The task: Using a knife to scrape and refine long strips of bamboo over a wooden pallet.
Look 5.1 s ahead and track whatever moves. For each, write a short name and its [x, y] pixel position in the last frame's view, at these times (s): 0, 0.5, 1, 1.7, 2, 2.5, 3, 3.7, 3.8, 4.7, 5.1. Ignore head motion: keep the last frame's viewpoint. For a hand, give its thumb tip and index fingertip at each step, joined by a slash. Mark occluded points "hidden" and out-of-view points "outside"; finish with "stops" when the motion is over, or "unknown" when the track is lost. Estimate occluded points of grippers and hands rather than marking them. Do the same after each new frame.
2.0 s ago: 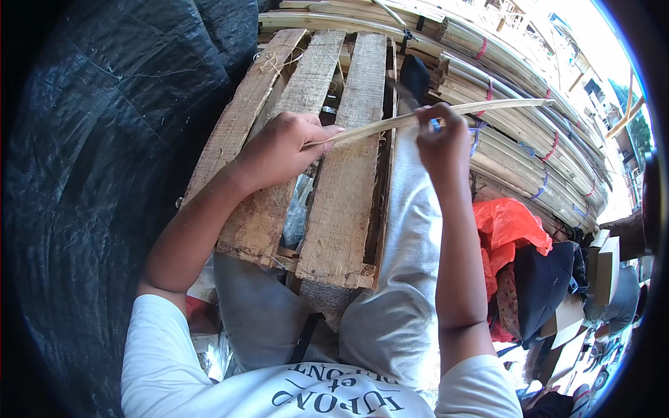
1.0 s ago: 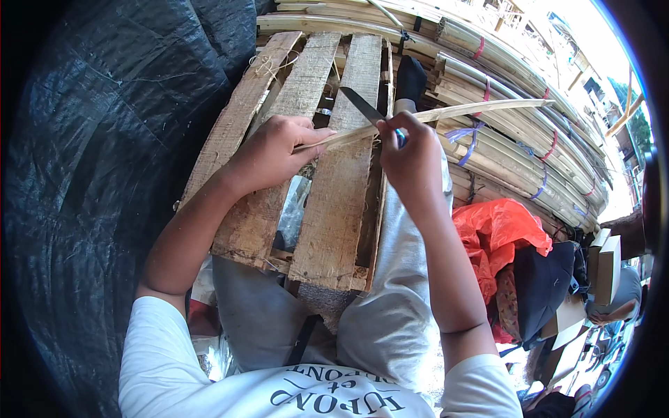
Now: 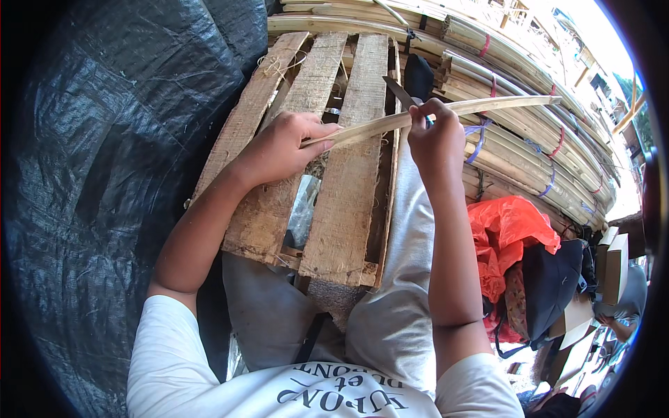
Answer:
blue-handled knife: [409, 103] [385, 111] [377, 117] [394, 114] [414, 113] [416, 104] [446, 97] [442, 104] [423, 106] stops
left hand: [328, 146]/[339, 129] [325, 148]/[339, 129] [325, 150]/[338, 134] [327, 151]/[338, 135] [326, 146]/[335, 131] [322, 150]/[334, 127] [330, 170]/[346, 143] [343, 155]/[348, 139] [339, 154]/[345, 137] stops
right hand: [415, 114]/[416, 118] [391, 120]/[391, 118] [389, 125]/[388, 124] [400, 119]/[406, 125] [401, 117]/[423, 127] [401, 103]/[417, 138] [431, 103]/[436, 123] [447, 108]/[452, 114] [428, 113]/[433, 119] [428, 110]/[432, 117] [421, 114]/[425, 120]

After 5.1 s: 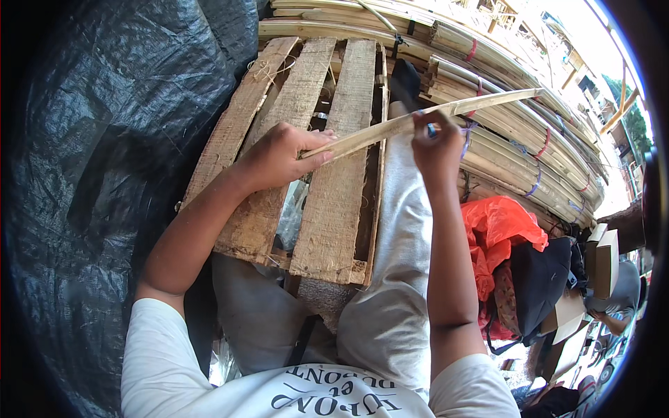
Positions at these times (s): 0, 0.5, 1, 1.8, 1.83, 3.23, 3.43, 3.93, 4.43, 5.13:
blue-handled knife: [414, 111] [395, 113] [399, 114] [389, 118] [406, 115] [389, 126] [440, 110] [429, 116] [433, 109] [375, 124]
left hand: [325, 158]/[332, 139] [323, 157]/[331, 142] [322, 162]/[334, 144] [325, 161]/[335, 142] [324, 161]/[333, 142] [315, 173]/[331, 151] [319, 159]/[329, 145] [324, 182]/[332, 155] [327, 153]/[333, 146] [322, 153]/[331, 145]
right hand: [408, 117]/[412, 123] [405, 117]/[412, 122] [414, 117]/[419, 123] [407, 121]/[413, 126] [410, 119]/[416, 125] [395, 132]/[401, 138] [443, 116]/[444, 122] [436, 126]/[436, 126] [440, 122]/[438, 122] [387, 137]/[383, 133]

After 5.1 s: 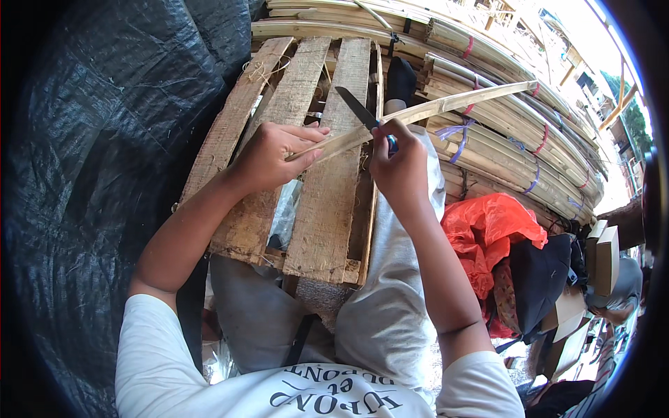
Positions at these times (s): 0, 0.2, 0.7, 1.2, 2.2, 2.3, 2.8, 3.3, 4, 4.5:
blue-handled knife: [369, 121] [388, 113] [390, 116] [362, 127] [407, 129] [407, 127] [397, 109] [371, 118] [351, 130] [347, 130]
left hand: [316, 151]/[324, 143] [316, 151]/[325, 142] [318, 150]/[327, 144] [314, 163]/[326, 146] [319, 164]/[344, 145] [315, 160]/[341, 143] [323, 153]/[333, 137] [322, 155]/[330, 141] stops
right hand: [381, 135]/[378, 131] [398, 130]/[394, 126] [396, 131]/[394, 131] [373, 138]/[373, 138] [413, 137]/[417, 138] [410, 136]/[415, 138] [404, 114]/[407, 116] [379, 126]/[382, 130] [362, 139]/[360, 136] [358, 140]/[360, 144]

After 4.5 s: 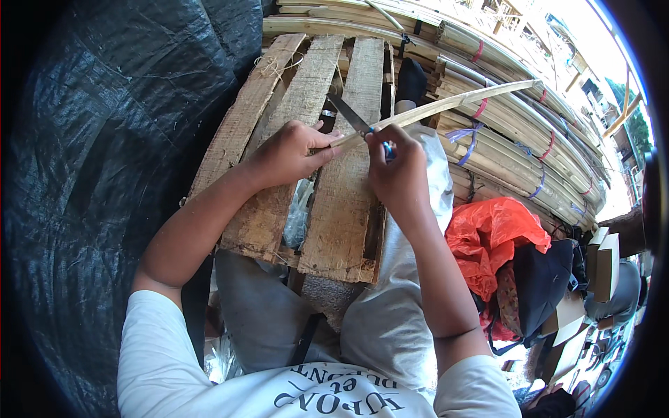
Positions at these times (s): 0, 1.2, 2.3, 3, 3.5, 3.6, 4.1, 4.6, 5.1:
blue-handled knife: [363, 127] [387, 109] [364, 113] [398, 130] [431, 145] [432, 151] [420, 132] [414, 141] [423, 129]
left hand: [337, 151]/[345, 139] [341, 147]/[344, 137] [341, 150]/[346, 137] [335, 147]/[340, 135] [333, 142]/[330, 137] [332, 137]/[327, 134] [330, 134]/[321, 134] [331, 136]/[325, 136] [328, 134]/[322, 131]
right hand: [374, 138]/[375, 142] [376, 123]/[390, 122] [355, 135]/[364, 150] [387, 150]/[392, 159] [441, 152]/[440, 155] [441, 158]/[442, 160] [428, 140]/[433, 133] [431, 136]/[423, 133] [423, 131]/[428, 127]

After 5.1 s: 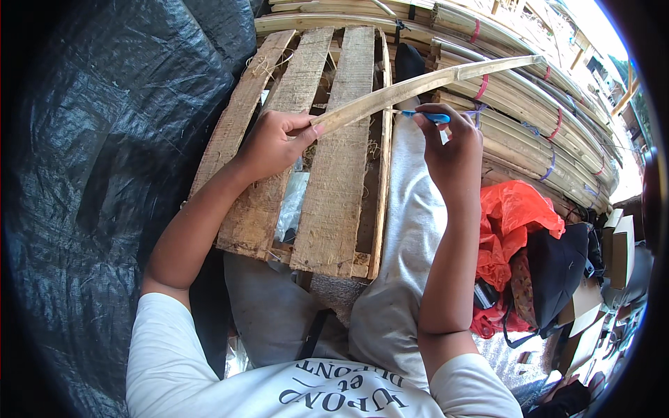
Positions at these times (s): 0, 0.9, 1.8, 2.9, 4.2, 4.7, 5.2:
long bamboo strip: [413, 87] [413, 88] [414, 95] [416, 114] [408, 106] [415, 102] [416, 100]
blue-handled knife: [416, 115] [426, 139] [493, 95] [447, 130] [435, 129] [405, 113] [402, 105]
left hand: [319, 129]/[314, 126] [323, 129]/[321, 127] [318, 141]/[325, 138] [321, 171]/[330, 141] [314, 158]/[335, 134] [314, 150]/[338, 126] [321, 142]/[342, 122]
right hand: [416, 116]/[421, 113] [422, 143]/[424, 137] [518, 122]/[501, 102] [403, 118]/[414, 143] [394, 122]/[399, 149] [390, 129]/[394, 143] [392, 122]/[398, 131]

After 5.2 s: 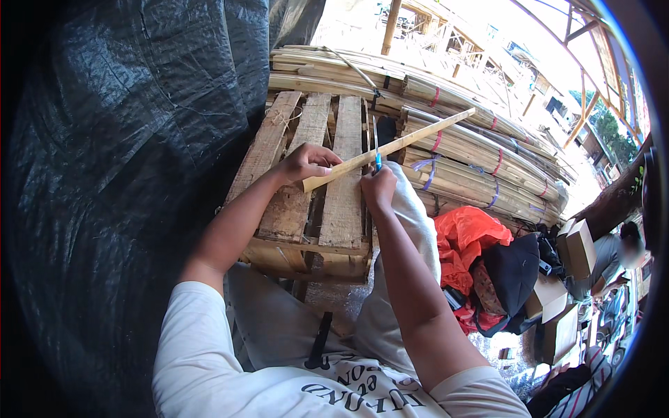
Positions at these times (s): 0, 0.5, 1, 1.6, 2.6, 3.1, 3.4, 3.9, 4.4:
long bamboo strip: [389, 148] [389, 152] [387, 152] [396, 158] [384, 158] [390, 157] [400, 166] stops
blue-handled knife: [377, 155] [376, 156] [375, 154] [375, 160] [391, 188] [386, 188] [400, 199] [414, 176] [407, 163]
slatted wooden pallet crate: [308, 167] [308, 167] [308, 167] [308, 167] [308, 167] [318, 175] [330, 184] [323, 189] [323, 189]
left hand: [326, 174]/[339, 163] [328, 178]/[338, 167] [333, 182]/[339, 166] [324, 195]/[344, 176] [329, 198]/[349, 176] [324, 208]/[348, 186] [339, 224]/[364, 198] [328, 220]/[354, 197] [336, 214]/[364, 190]
right hand: [371, 166]/[374, 173] [370, 169]/[373, 174] [368, 171]/[371, 173] [364, 174]/[368, 174] [373, 183]/[373, 201] [361, 190]/[365, 204] [376, 202]/[379, 217] [419, 184]/[413, 193] [409, 165]/[414, 170]

